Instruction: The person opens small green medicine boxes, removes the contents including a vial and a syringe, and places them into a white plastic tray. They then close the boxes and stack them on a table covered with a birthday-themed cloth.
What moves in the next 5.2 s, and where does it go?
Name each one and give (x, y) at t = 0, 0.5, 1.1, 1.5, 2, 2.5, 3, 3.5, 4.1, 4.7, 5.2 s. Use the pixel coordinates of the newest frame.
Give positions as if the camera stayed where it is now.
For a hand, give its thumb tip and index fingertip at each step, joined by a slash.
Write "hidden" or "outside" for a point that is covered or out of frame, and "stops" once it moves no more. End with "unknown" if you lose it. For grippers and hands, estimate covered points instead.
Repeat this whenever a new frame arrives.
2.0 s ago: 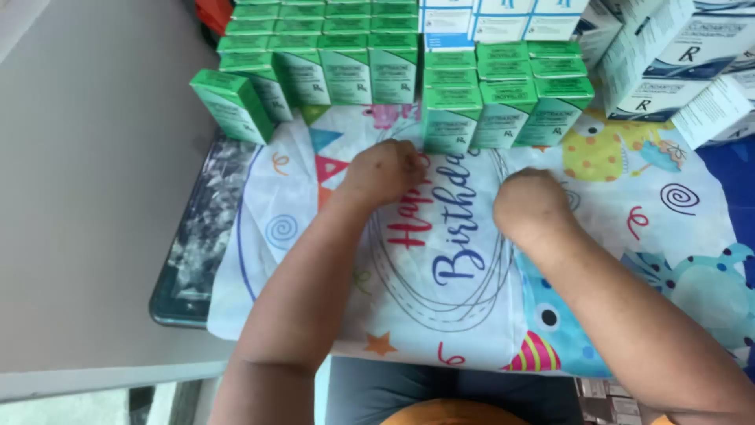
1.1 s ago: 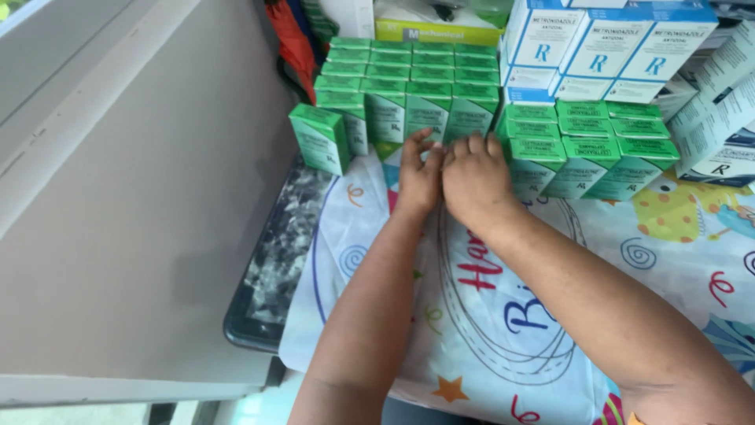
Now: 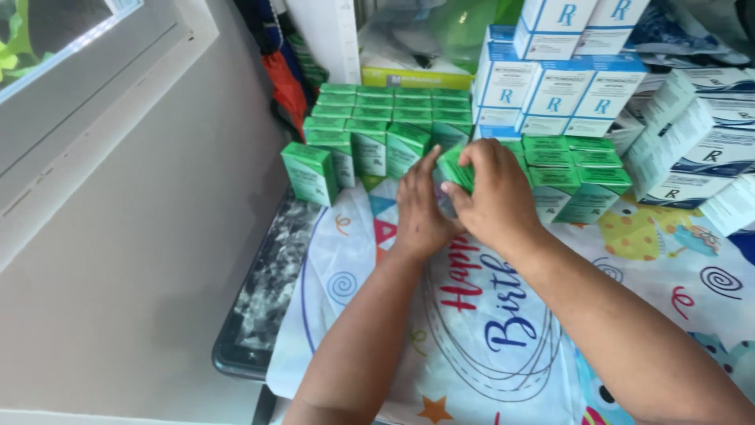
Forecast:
green medicine box: (458, 170) (493, 228) (494, 227) (500, 229) (484, 240) (433, 224) stops
white plastic tray: hidden hidden hidden hidden (538, 222) (529, 236) (505, 215) (500, 212) (504, 221) (497, 210) (494, 209)
folded paper leaflet: hidden hidden hidden hidden (533, 233) (536, 250) (514, 228) hidden hidden (563, 228) (555, 244)
glass vial with dark cap: hidden hidden hidden hidden hidden (514, 240) (491, 230) (488, 224) (501, 235) (512, 219) (526, 198)
left hand: (470, 207)/(435, 149) (491, 245)/(501, 197) (488, 241)/(502, 195) (491, 239)/(505, 195) (484, 274)/(483, 212) (492, 211)/(513, 247) (482, 203)/(505, 199) (478, 203)/(500, 202) (482, 211)/(503, 218) (475, 201)/(498, 206) (472, 201)/(495, 203)
right hand: (446, 187)/(466, 162) (509, 241)/(517, 221) (533, 229)/(541, 210) (510, 236)/(502, 227) (576, 205)/(573, 209) (554, 204)/(545, 211) (503, 239)/(516, 206) (542, 236)/(527, 225) (504, 248)/(518, 227) (530, 221)/(533, 212) (543, 214)/(538, 211)

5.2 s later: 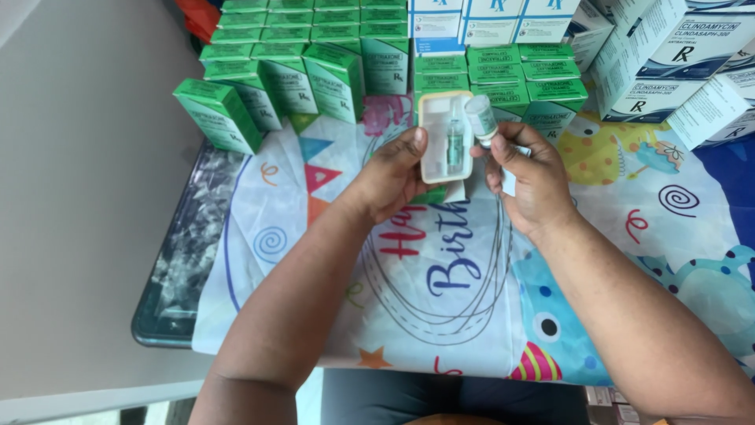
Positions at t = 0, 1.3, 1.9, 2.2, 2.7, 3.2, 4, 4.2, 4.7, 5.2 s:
green medicine box: (433, 195) (433, 195) (433, 195) (433, 195) (433, 195) (433, 195) (433, 195) (433, 195) (432, 178) (435, 183)
white plastic tray: (446, 137) (456, 153) (452, 148) (452, 148) (452, 147) (457, 158) (462, 157) (471, 172) (494, 155) (488, 149)
folded paper leaflet: (513, 172) hidden hidden (534, 170) (535, 173) (516, 155) (472, 169) (468, 182) (482, 166) (472, 155)
glass vial with dark cap: (481, 120) (443, 157) (439, 152) (439, 151) (439, 150) (444, 165) (446, 161) (453, 175) (484, 144) (483, 136)
clear glass ampoule: (454, 143) (468, 168) (485, 142) (495, 116) (487, 135) (465, 170) hidden hidden hidden hidden
left hand: (420, 129)/(449, 130) (448, 169)/(453, 141) (446, 166)/(448, 134) (447, 165)/(449, 132) (446, 165)/(449, 135) (458, 191)/(456, 143) (461, 181)/(459, 139) (460, 203)/(463, 136) (443, 214)/(446, 144) (443, 219)/(443, 142)
right hand: (499, 138)/(495, 135) (488, 162)/(480, 151) (515, 139)/(511, 131) (527, 123)/(514, 143) (519, 129)/(515, 137) (477, 155)/(485, 137) (473, 173)/(478, 154) (471, 182)/(486, 120) (495, 164)/(512, 121) (483, 158)/(497, 123)

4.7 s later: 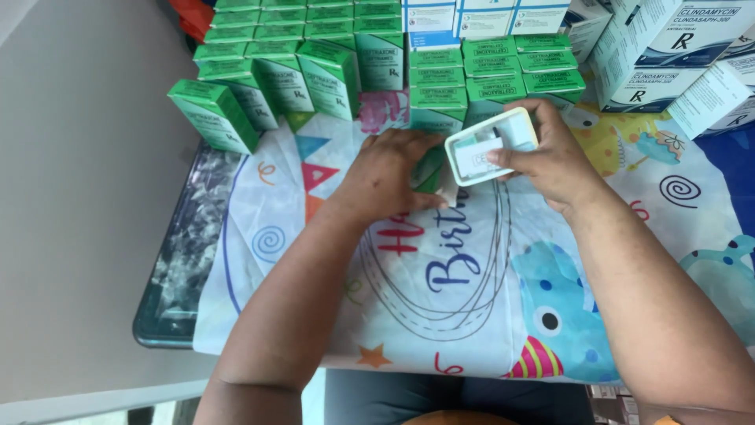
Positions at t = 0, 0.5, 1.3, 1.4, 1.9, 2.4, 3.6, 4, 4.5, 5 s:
green medicine box: (428, 171) (431, 176) (439, 165) (438, 164) (443, 162) (465, 173) (461, 160) (461, 161) (462, 158) (452, 138)
white plastic tray: (491, 146) (485, 140) (495, 141) (494, 141) (482, 146) (471, 134) hidden hidden hidden hidden
glass vial with dark cap: (481, 136) (480, 127) (490, 129) (489, 129) (463, 136) hidden hidden hidden hidden hidden
left hand: (440, 207)/(442, 136) (440, 212)/(438, 135) (444, 196)/(449, 104) (445, 196)/(450, 106) (454, 197)/(449, 104) (453, 182)/(431, 97) (445, 150)/(443, 139) (444, 150)/(439, 142) (445, 165)/(415, 160) (437, 169)/(407, 175)
right hand: (492, 156)/(509, 112) (480, 150)/(494, 114) (494, 151)/(501, 118) (491, 152)/(502, 120) (467, 159)/(503, 117) (474, 158)/(495, 120) (488, 137)/(493, 131) (487, 139)/(491, 133) (472, 169)/(496, 119) (467, 165)/(481, 118)

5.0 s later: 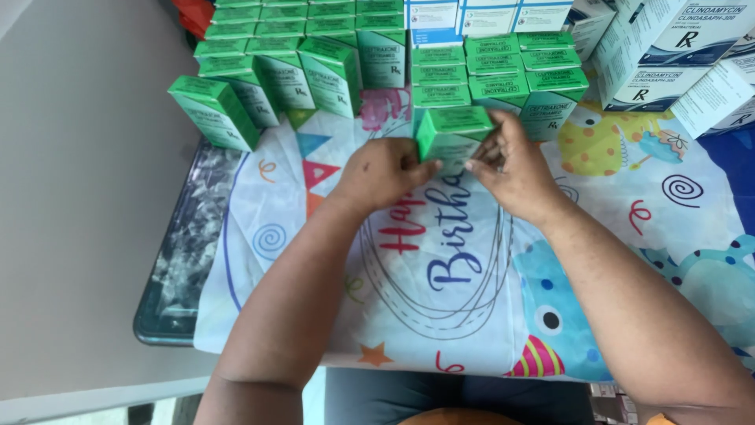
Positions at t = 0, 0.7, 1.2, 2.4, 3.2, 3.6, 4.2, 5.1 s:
green medicine box: (330, 77) (330, 77) (330, 77) (330, 77) (330, 77) (348, 76) (331, 79) (460, 198)
left hand: (438, 168)/(407, 175) (426, 167)/(401, 173) (427, 171)/(431, 168) (429, 172)/(416, 192) (365, 108)/(337, 84) (375, 110)/(335, 86) (387, 100)/(304, 49) (452, 225)/(465, 160)
right hand: (467, 165)/(481, 117) (457, 184)/(459, 174) (461, 180)/(449, 161) (444, 192)/(463, 199) (366, 135)/(371, 110) (378, 110)/(400, 74) (390, 183)/(384, 149) (499, 160)/(474, 165)

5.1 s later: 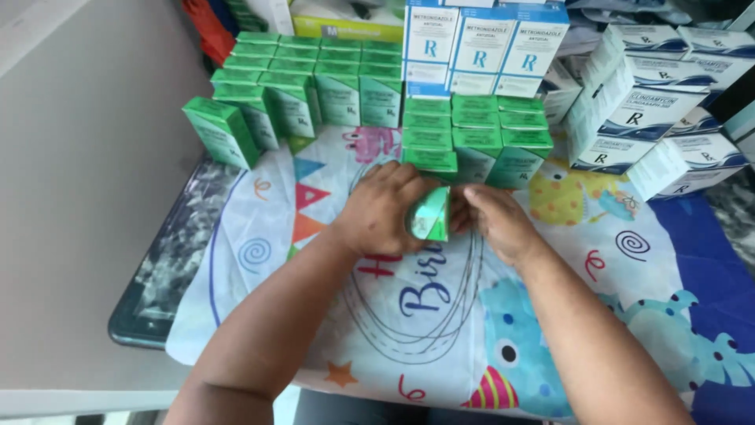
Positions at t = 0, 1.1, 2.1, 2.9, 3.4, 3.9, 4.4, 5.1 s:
green medicine box: (429, 215) (434, 213) (398, 246) stops
white plastic tray: hidden hidden (457, 210) (445, 205) stops
folded paper leaflet: hidden hidden (458, 226) (443, 222) (436, 214) (438, 262) stops
glass vial with dark cap: hidden hidden (438, 218) (431, 217) (425, 213) (430, 215) (445, 209) (455, 200)
left hand: (425, 243)/(439, 187) (427, 234)/(437, 182) (415, 177)/(444, 197) (428, 214)/(441, 195) (423, 203)/(439, 185) stops
right hand: (471, 192)/(450, 195) (446, 223)/(452, 213) (486, 175)/(487, 180) (448, 202)/(450, 190) (419, 230)/(430, 194) (424, 225)/(428, 200) (455, 202)/(452, 180) (474, 191)/(467, 177)

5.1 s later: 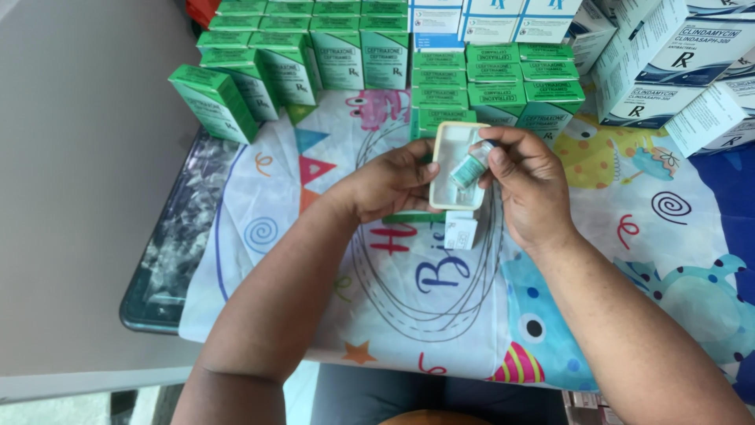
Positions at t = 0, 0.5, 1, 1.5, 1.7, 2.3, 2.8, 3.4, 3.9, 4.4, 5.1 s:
glass vial with dark cap: (473, 164) (469, 160) (466, 162) (468, 171) (455, 182) (445, 180) stops
clear glass ampoule: (466, 192) (467, 186) (466, 187) (467, 186) (467, 185) (468, 183) (470, 184) (469, 189) (479, 187) (491, 158) (482, 184)
left hand: (436, 163)/(455, 149) (437, 165)/(455, 152) (437, 165)/(455, 153) (437, 163)/(456, 151) (438, 165)/(456, 154) (447, 193)/(456, 160) stops
right hand: (495, 152)/(486, 136) (492, 152)/(489, 139) (493, 152)/(486, 147) (473, 166)/(480, 146) (458, 179)/(465, 158) (525, 150)/(523, 139) (491, 175)/(481, 161) (493, 182)/(478, 168) (495, 168)/(495, 155) (531, 143)/(526, 137) (512, 165)/(509, 145)

